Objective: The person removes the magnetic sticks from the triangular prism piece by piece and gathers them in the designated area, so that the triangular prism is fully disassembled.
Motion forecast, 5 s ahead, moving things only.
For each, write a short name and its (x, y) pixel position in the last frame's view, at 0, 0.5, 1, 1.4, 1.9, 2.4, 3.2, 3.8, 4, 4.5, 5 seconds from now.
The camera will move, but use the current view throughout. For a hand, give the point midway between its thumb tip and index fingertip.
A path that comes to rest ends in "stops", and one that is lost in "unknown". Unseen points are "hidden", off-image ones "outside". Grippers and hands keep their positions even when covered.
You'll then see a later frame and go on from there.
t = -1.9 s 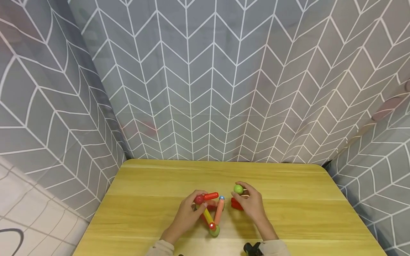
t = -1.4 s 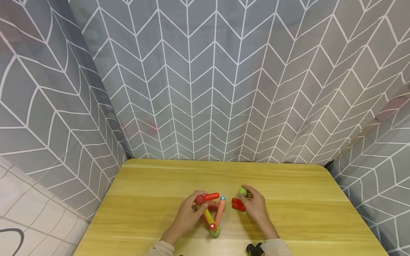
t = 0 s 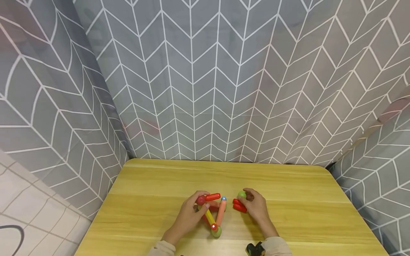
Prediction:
green magnetic ball: (242, 195) (244, 198) (247, 202) (251, 206) stops
short red magnetic stick: (213, 197) (213, 197) (213, 197) (213, 199) (214, 201) (213, 201) (212, 199) (212, 200) (212, 200) (226, 191) (231, 197)
pink magnetic stick: (221, 213) (221, 213) (221, 213) (221, 213) (221, 213) (221, 213) (221, 213) (221, 213) (221, 213) (217, 212) (214, 205)
right hand: (240, 195) (236, 187) (218, 191) (209, 199) (207, 203) (204, 203) (203, 202) (203, 203) (203, 202) (217, 192) (226, 197)

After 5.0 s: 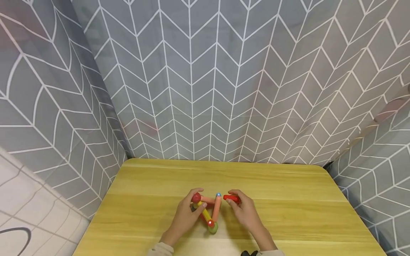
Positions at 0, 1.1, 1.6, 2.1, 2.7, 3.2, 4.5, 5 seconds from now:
short red magnetic stick: (231, 198) (238, 209) (238, 213) (238, 213) (236, 210) stops
red magnetic ball: (196, 198) (196, 199) (199, 206) (198, 206) (199, 207) stops
pink magnetic stick: (217, 210) (218, 208) (220, 209) (219, 208) (220, 208) (221, 207) hidden (218, 197)
yellow magnetic stick: (204, 213) (206, 212) (210, 216) (211, 216) (212, 216) (213, 217) (212, 212) hidden
left hand: (204, 198) (203, 202) (208, 210) (208, 210) (209, 211) (210, 213) (209, 212) (204, 212)
right hand: (226, 198) (234, 211) (234, 215) (235, 215) (235, 211) (230, 203) (197, 212) (196, 212)

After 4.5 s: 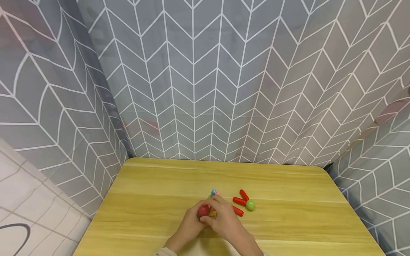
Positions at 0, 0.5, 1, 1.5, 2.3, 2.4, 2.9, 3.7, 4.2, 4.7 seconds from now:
red magnetic ball: (204, 210) (203, 210) (202, 210) (203, 211) (202, 211) (202, 211) (230, 200) (241, 209) (237, 214) (238, 215)
right hand: (198, 214) (198, 214) (199, 213) (198, 213) (195, 213) (196, 213) (225, 201) (236, 210) (231, 215) (232, 216)

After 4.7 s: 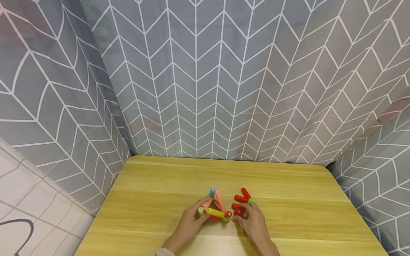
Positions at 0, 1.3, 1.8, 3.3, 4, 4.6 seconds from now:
red magnetic ball: (239, 212) hidden (236, 215) (229, 246) (236, 222) (242, 189)
yellow magnetic stick: (216, 213) (210, 210) (209, 212) stops
left hand: (209, 207) (202, 204) (200, 204) stops
right hand: (233, 213) (233, 206) (232, 204) (226, 239) (231, 225) (238, 190)

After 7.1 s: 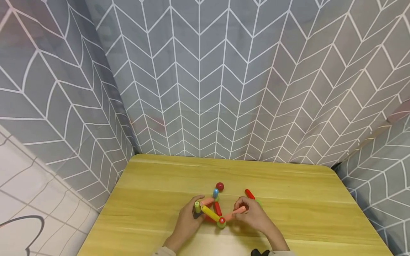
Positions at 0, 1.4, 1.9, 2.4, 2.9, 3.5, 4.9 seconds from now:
yellow magnetic stick: (211, 213) (211, 213) (211, 213) (211, 213) (211, 213) (211, 213) (222, 205)
right hand: (232, 215) (227, 223) (230, 223) (236, 221) (237, 219) (235, 211) (218, 207)

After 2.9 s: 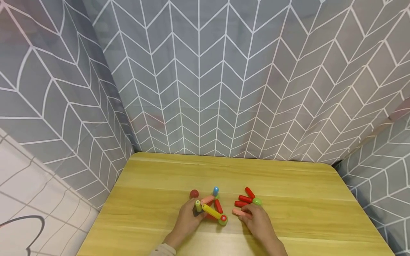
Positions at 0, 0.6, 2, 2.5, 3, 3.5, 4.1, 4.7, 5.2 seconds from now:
yellow magnetic stick: (211, 212) (211, 212) (222, 203) (229, 202) (232, 206) (233, 210) (234, 209) (241, 199) (245, 203)
right hand: (237, 216) (235, 209) (218, 206) (225, 203) (227, 209) (227, 214) (228, 212) (236, 199) (241, 203)

